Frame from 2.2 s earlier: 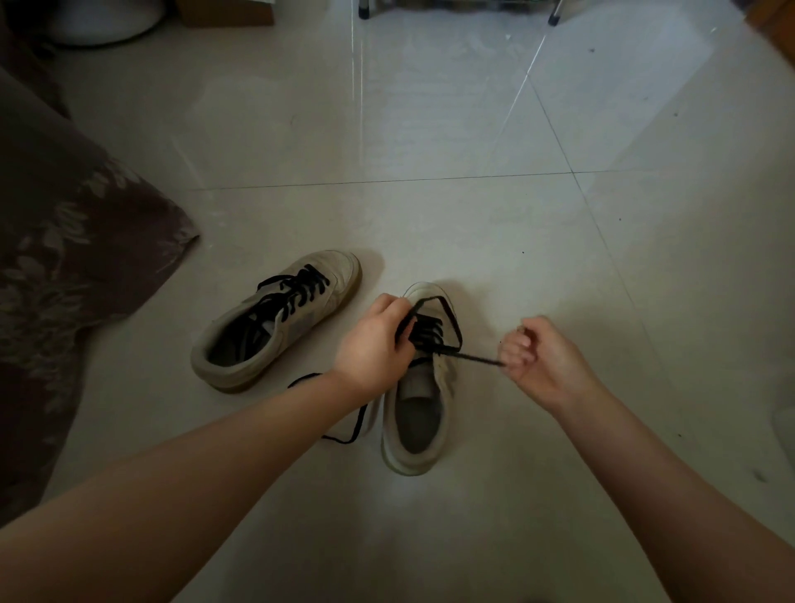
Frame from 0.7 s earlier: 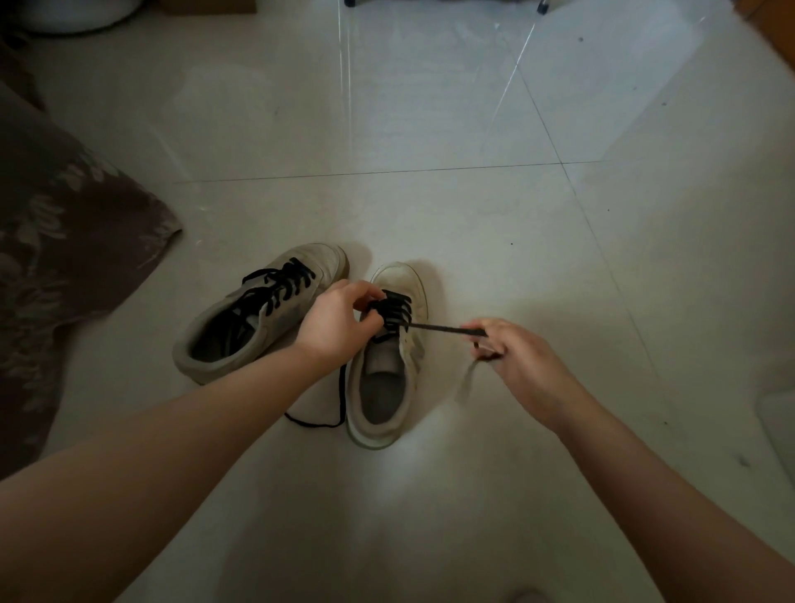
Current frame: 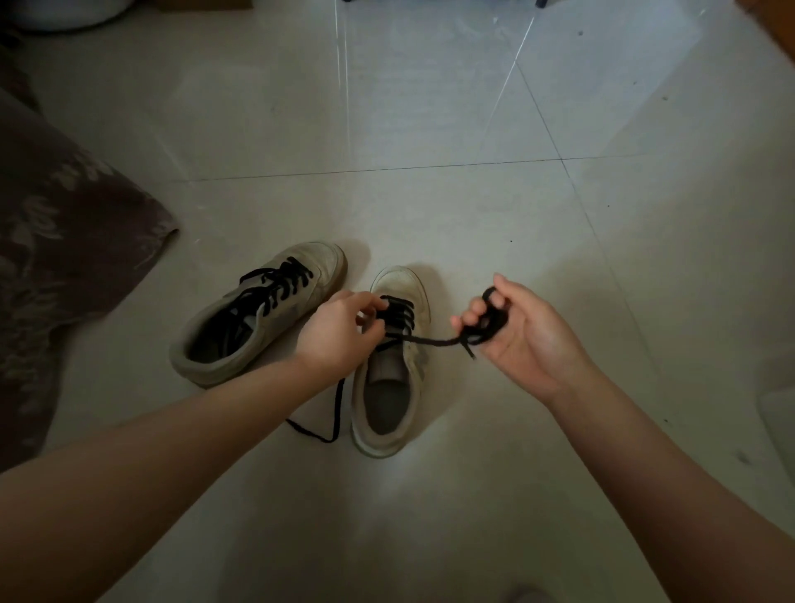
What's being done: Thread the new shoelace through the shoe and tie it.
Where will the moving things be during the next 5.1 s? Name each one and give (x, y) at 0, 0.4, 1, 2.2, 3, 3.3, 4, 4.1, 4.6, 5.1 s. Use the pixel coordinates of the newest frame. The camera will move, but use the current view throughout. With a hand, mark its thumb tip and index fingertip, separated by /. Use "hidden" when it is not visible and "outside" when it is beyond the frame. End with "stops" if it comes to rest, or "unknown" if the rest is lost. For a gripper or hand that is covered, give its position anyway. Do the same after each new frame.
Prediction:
off-white sneaker: (390, 363) (385, 396) (381, 394) (381, 394) (386, 391) (393, 385) (396, 389) stops
black shoelace: (416, 338) (408, 321) (371, 343) (382, 345) (392, 340) (393, 343) (392, 346) (393, 348) (405, 352) (405, 347)
left hand: (380, 317)/(387, 301) (431, 340)/(414, 331) (326, 279)/(326, 283) (368, 299)/(358, 318) (382, 333)/(398, 324) (384, 342)/(393, 330) (384, 348)/(390, 344) (384, 351)/(392, 344) (391, 346)/(394, 354) (389, 351)/(395, 358)
right hand: (491, 277)/(500, 302) (437, 262)/(433, 284) (416, 283)/(415, 291) (387, 339)/(385, 331) (391, 400)/(388, 324) (414, 376)/(408, 368) (418, 386)/(405, 371) (418, 388)/(403, 375) (423, 385)/(413, 377) (421, 378)/(410, 372)

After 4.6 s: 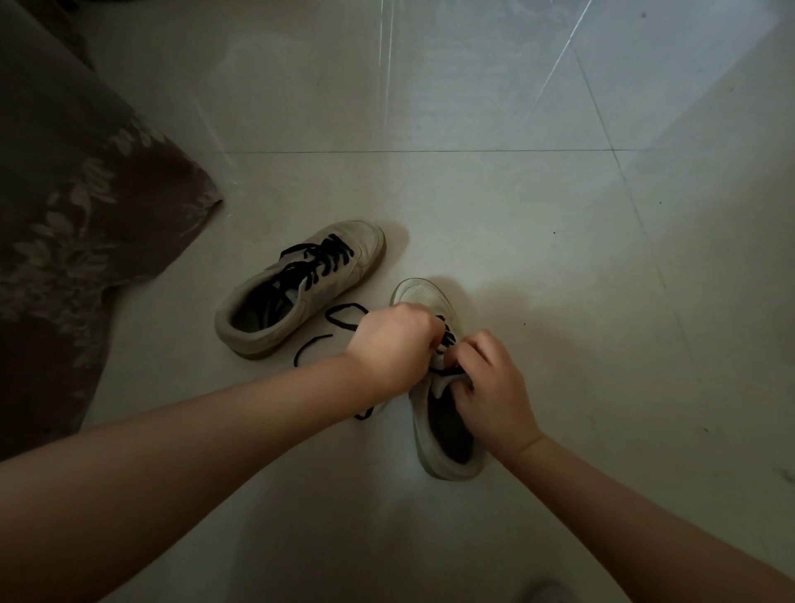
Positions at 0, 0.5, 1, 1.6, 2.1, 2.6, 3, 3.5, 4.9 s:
black shoelace: (445, 337) (444, 332) (438, 331) (438, 330) (437, 335) (438, 337) (448, 350) (454, 350) (466, 335)
left hand: (431, 330)/(433, 338) (428, 335)/(434, 342) (441, 339)/(442, 339) (445, 340)/(446, 339) (433, 339)/(438, 335) (448, 349)/(437, 327) (442, 349)/(436, 322) (441, 345)/(400, 297) (394, 287)/(379, 319)
right hand: (460, 371)/(450, 363) (459, 364)/(449, 357) (449, 368)/(455, 339) (450, 354)/(452, 341) (448, 351)/(446, 340) (469, 340)/(459, 339) (514, 342)/(510, 345) (582, 297)/(589, 314) (573, 250)/(567, 276)

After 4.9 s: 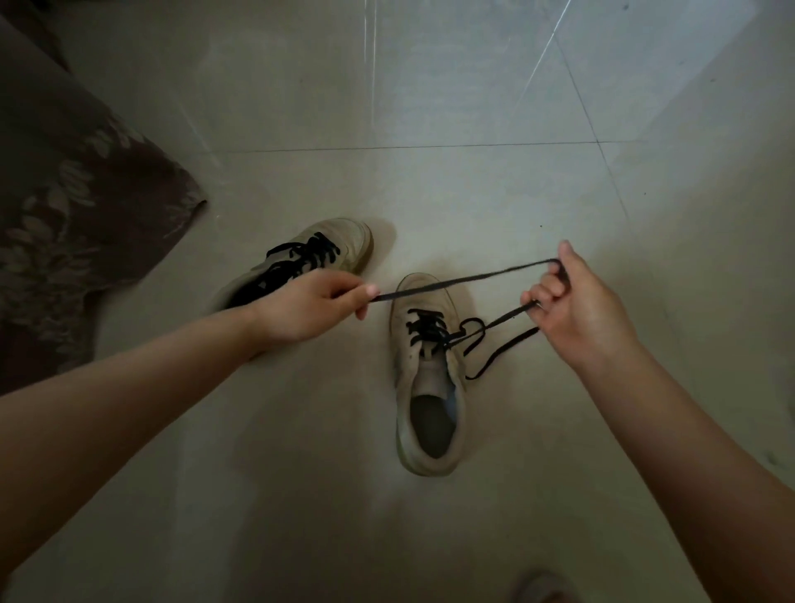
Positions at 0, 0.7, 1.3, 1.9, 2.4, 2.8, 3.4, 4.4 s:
black shoelace: (453, 329) (460, 338) (445, 337) (433, 328) (433, 328) (429, 327) stops
left hand: (380, 284)/(365, 317) (425, 401)/(418, 356) (416, 381)/(409, 359) (425, 368)/(426, 354) (411, 362)/(422, 342) (411, 362)/(423, 345) (407, 363)/(420, 348) (417, 371)/(423, 356)
right hand: (557, 243)/(552, 269) (478, 297)/(461, 303) (454, 328)/(448, 336) (448, 337)/(442, 340) (447, 339)/(441, 341) (439, 343)/(433, 334) (429, 337)/(423, 337) (418, 341)/(414, 332)

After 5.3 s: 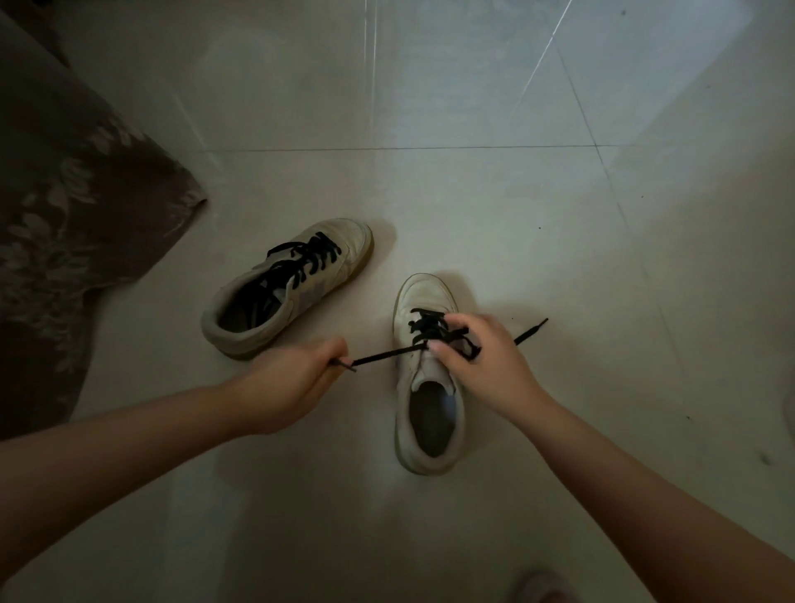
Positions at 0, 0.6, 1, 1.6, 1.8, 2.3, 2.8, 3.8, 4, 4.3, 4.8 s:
off-white sneaker: (427, 373) (430, 376) (419, 375) (408, 367) (408, 368) (411, 379) stops
black shoelace: (426, 336) (429, 339) (412, 342) (404, 331) (408, 333) (447, 323) (455, 287) (417, 325) (416, 324) (415, 326) (411, 333)
left hand: (350, 364)/(343, 369) (415, 358)/(401, 355) (365, 361)/(369, 378) (345, 356)/(334, 367) (340, 353)/(317, 364) (440, 370)/(427, 352) (463, 296)/(469, 317) (413, 360)/(414, 353) (422, 362)/(423, 353) (421, 354)/(422, 349) (354, 309)/(362, 316)
right hand: (431, 344)/(441, 321) (454, 357)/(464, 374) (451, 349)/(444, 347) (435, 342)/(431, 339) (452, 351)/(455, 355) (459, 319)/(451, 336) (472, 319)/(455, 310) (440, 351)/(438, 341) (440, 353)/(440, 340) (427, 357)/(426, 351) (427, 357)/(433, 348)

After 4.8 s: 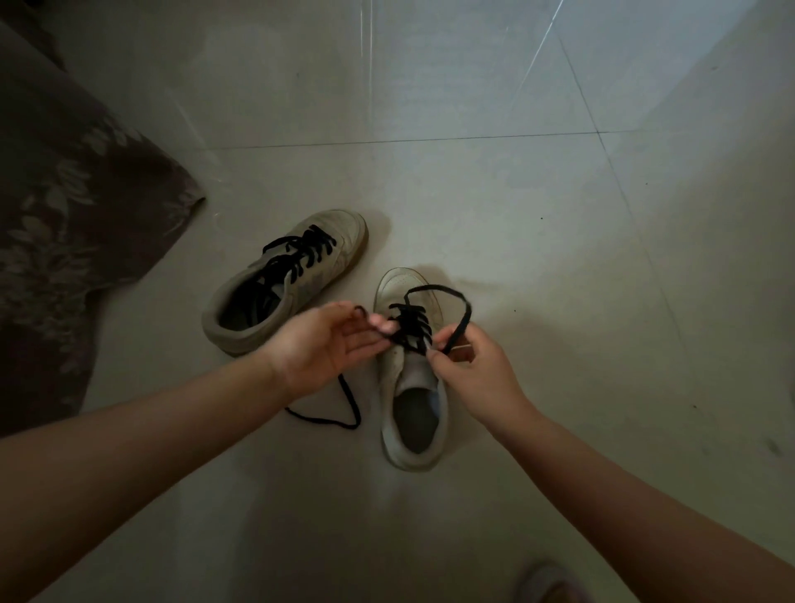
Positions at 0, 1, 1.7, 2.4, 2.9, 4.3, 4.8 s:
black shoelace: (411, 327) (405, 341) (403, 346) (398, 338) (402, 339) (419, 336) (421, 342)
left hand: (354, 305)/(362, 312) (329, 361)/(310, 379) (316, 402)/(303, 393) (380, 324)/(375, 321) (387, 358)/(388, 354) (404, 347)/(378, 311) (397, 339)/(392, 328)
right hand: (428, 351)/(434, 342) (435, 353)/(440, 339) (430, 357)/(427, 345) (421, 371)/(418, 361) (417, 361)/(418, 366) (500, 303)/(506, 337) (461, 365)/(466, 359)

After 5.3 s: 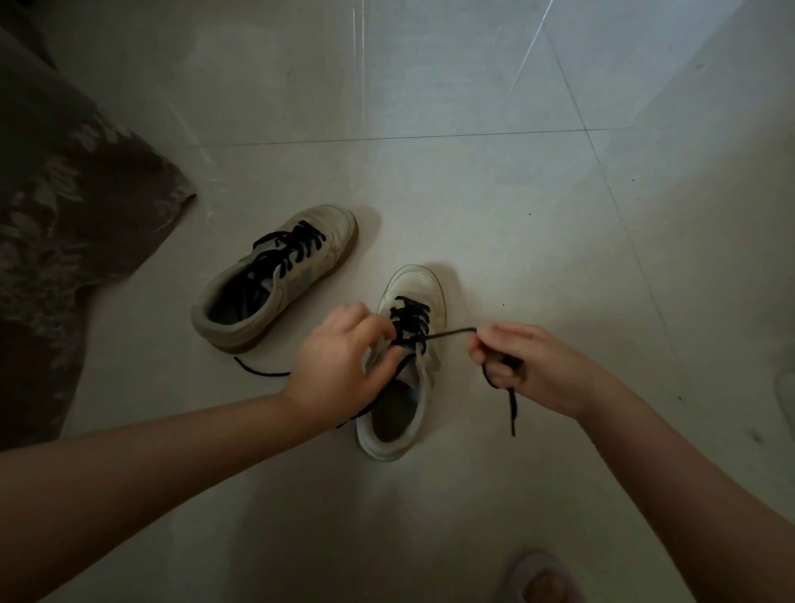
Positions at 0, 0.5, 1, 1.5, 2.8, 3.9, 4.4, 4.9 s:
black shoelace: (415, 331) (419, 321) (415, 329) (414, 330) (402, 343) (402, 360) (386, 346) (394, 339)
left hand: (404, 344)/(391, 333) (434, 340)/(413, 361) (422, 340)/(417, 333) (417, 357)/(418, 354) (314, 299)/(297, 303) (308, 368)/(321, 356) (375, 317)/(375, 320) (409, 278)/(405, 285)
right hand: (479, 332)/(466, 349) (456, 304)/(451, 312) (432, 338)/(427, 337) (443, 356)/(437, 353) (427, 361)/(436, 361) (425, 365)/(411, 357) (398, 350)/(405, 351) (400, 310)/(392, 297)

